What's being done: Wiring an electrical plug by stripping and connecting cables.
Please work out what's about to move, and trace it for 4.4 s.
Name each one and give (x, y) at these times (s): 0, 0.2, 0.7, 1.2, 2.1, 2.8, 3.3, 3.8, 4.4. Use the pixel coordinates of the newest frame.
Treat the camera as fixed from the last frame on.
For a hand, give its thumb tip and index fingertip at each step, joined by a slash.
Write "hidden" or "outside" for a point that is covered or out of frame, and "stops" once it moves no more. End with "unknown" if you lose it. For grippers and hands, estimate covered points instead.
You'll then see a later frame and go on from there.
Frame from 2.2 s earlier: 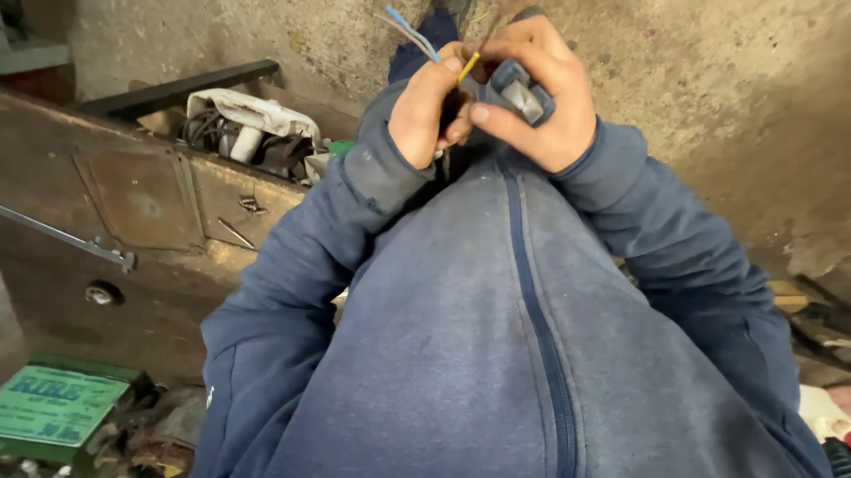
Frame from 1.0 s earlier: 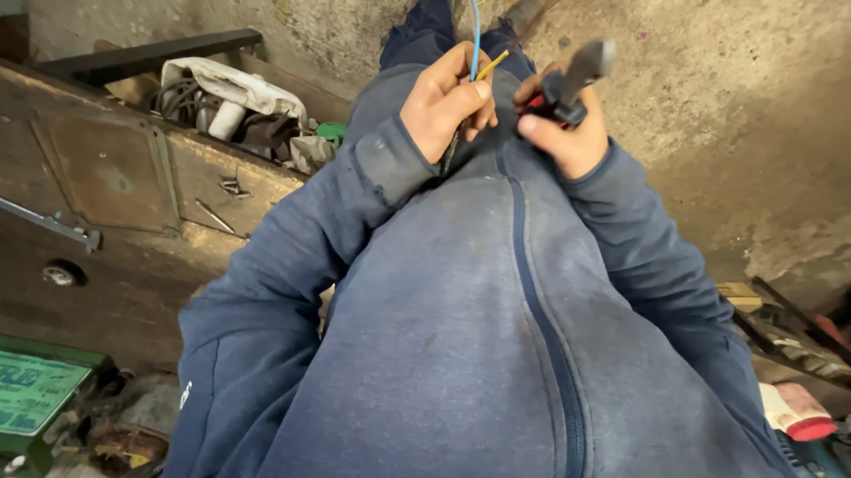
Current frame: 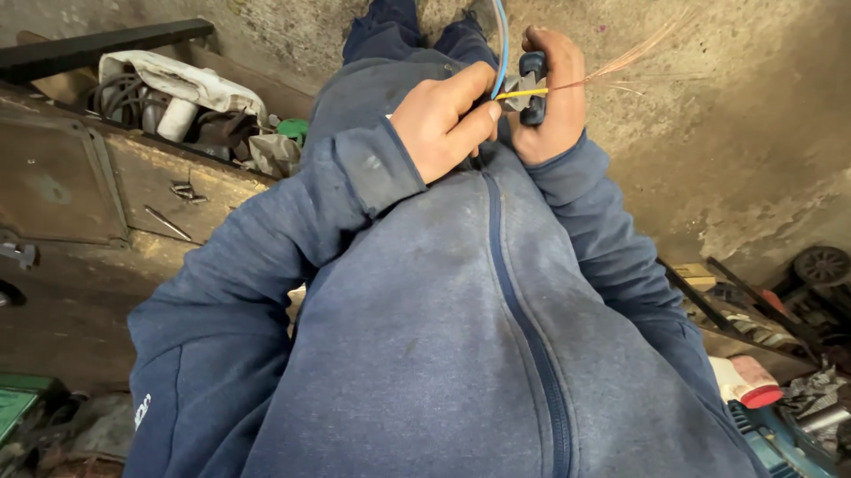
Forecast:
electrical cable with white plug: (493, 97) (496, 100) (496, 104) (507, 116) (517, 120) (524, 137) (531, 158) (520, 139) (513, 143)
red and black cutting pliers: (529, 90) (529, 92) (529, 95) (541, 99) (551, 92) (552, 119) (561, 131) (562, 108) (552, 113)
left hand: (496, 108)/(488, 109) (500, 112)/(489, 110) (499, 117)/(489, 112) (505, 127)/(506, 120) (508, 120)/(497, 149) (519, 152)/(522, 132) (521, 167)/(531, 149) (519, 145)/(512, 169) (512, 149)/(503, 175)
right hand: (510, 98)/(536, 32) (503, 97)/(534, 35) (507, 95)/(527, 45) (509, 84)/(543, 61) (536, 58)/(563, 41) (519, 112)/(566, 65) (541, 109)/(570, 83) (542, 83)/(583, 47) (528, 92)/(561, 62)

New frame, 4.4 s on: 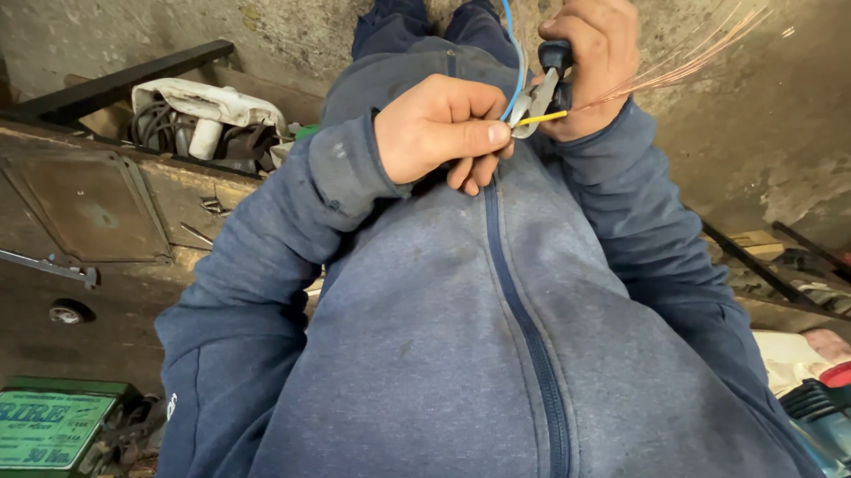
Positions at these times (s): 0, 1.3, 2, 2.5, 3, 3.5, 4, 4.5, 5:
electrical cable with white plug: (505, 121) (519, 141) (500, 133) (518, 169) (518, 179) (489, 161) (460, 152) (429, 120) (407, 112)
red and black cutting pliers: (549, 84) (556, 111) (546, 102) (541, 179) (538, 181) (535, 172) (542, 169) (553, 154) (548, 147)
left hand: (503, 127)/(500, 156) (515, 153)/(516, 132) (498, 140)/(499, 165) (517, 185)/(515, 178) (529, 195)/(501, 188) (517, 178)/(456, 166) (478, 164)/(415, 155) (442, 134)/(381, 119) (419, 126)/(360, 108)
right hand: (522, 65)/(552, 27) (525, 92)/(558, 61) (519, 83)/(551, 47) (519, 179)/(538, 156) (506, 196)/(531, 159) (503, 181)/(533, 153) (514, 166)/(533, 147) (524, 156)/(548, 135) (525, 148)/(543, 128)

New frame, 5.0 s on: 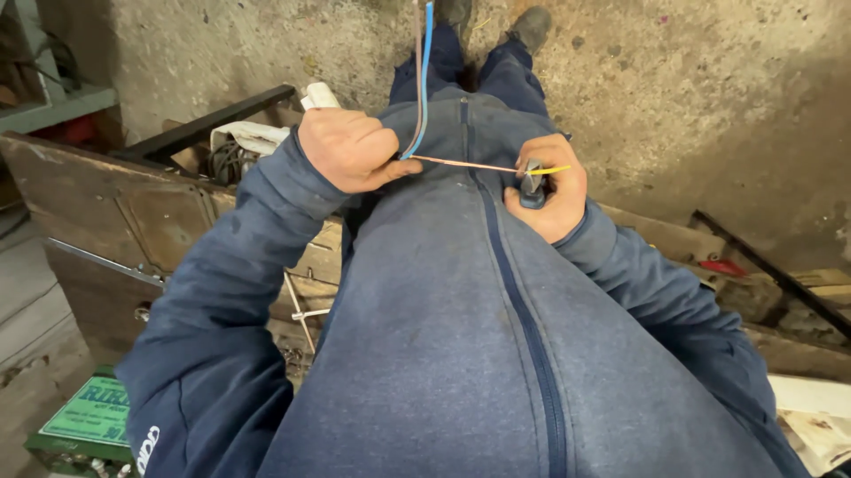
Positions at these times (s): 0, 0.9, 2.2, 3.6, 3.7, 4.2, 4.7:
electrical cable with white plug: (404, 157) (381, 57) (496, 131) (491, 109) (492, 100) (477, 88) (487, 113)
red and black cutting pliers: (533, 185) (599, 149) (361, 245) (381, 235) stops
left hand: (416, 168)/(365, 155) (388, 69)/(395, 80) (490, 142)/(507, 134) (480, 103)/(497, 81) (469, 95)/(488, 78) (464, 96)/(462, 85) (480, 124)/(493, 105)
right hand: (514, 185)/(526, 169) (566, 168)/(574, 126) (537, 126)/(514, 124) (521, 107)/(504, 97) (521, 102)/(514, 91) (512, 92)/(523, 90) (523, 117)/(518, 103)

